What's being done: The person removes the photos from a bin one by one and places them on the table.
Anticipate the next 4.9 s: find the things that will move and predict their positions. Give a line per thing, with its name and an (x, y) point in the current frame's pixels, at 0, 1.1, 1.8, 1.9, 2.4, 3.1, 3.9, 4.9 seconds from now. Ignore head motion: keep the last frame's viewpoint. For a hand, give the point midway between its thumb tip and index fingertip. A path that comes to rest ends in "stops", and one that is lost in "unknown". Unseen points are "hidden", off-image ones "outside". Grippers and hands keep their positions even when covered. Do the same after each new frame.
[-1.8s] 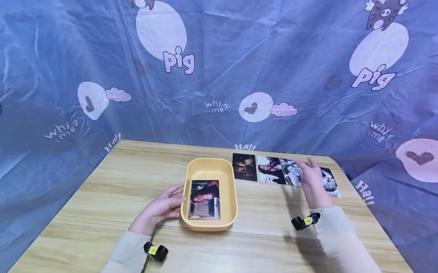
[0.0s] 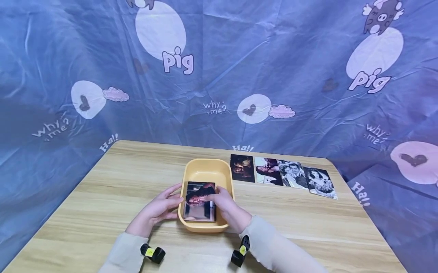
color close-up portrait photo: (201, 201) (201, 201) (200, 198) (200, 198) (202, 190) (242, 176) (255, 204) (254, 205)
right hand: (213, 195) (213, 194) (212, 192) (212, 192) (217, 187) (261, 177) (273, 203) (271, 203)

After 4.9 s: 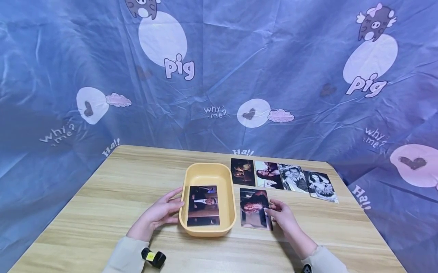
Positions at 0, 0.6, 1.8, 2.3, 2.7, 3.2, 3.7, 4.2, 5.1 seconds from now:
color photo of a man in a suit: (203, 206) (203, 206) (203, 206) (200, 203) (200, 203) (201, 199) (202, 198) (211, 188) (274, 190)
right hand: (272, 207) (271, 183) (216, 190) (216, 195) (212, 198) (214, 193) (216, 191) (226, 184) (290, 190)

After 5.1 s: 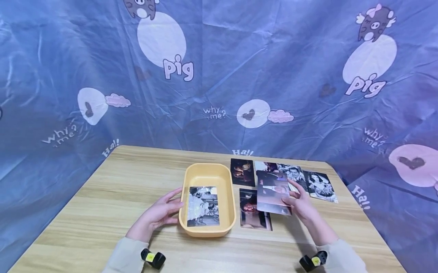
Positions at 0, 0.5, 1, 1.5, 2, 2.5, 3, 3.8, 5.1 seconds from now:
color photo of a man in a suit: (274, 192) (282, 202) (292, 212) stops

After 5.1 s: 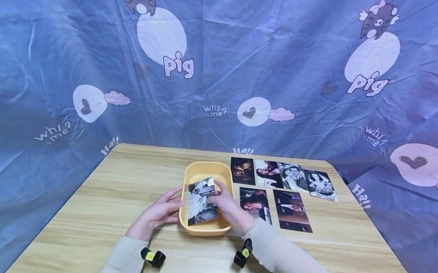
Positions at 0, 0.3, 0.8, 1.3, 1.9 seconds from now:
black-and-white scene photo: (202, 201) (201, 200) (201, 198) (214, 180) (259, 179)
right hand: (214, 193) (212, 193) (213, 192) (228, 177) (277, 176)

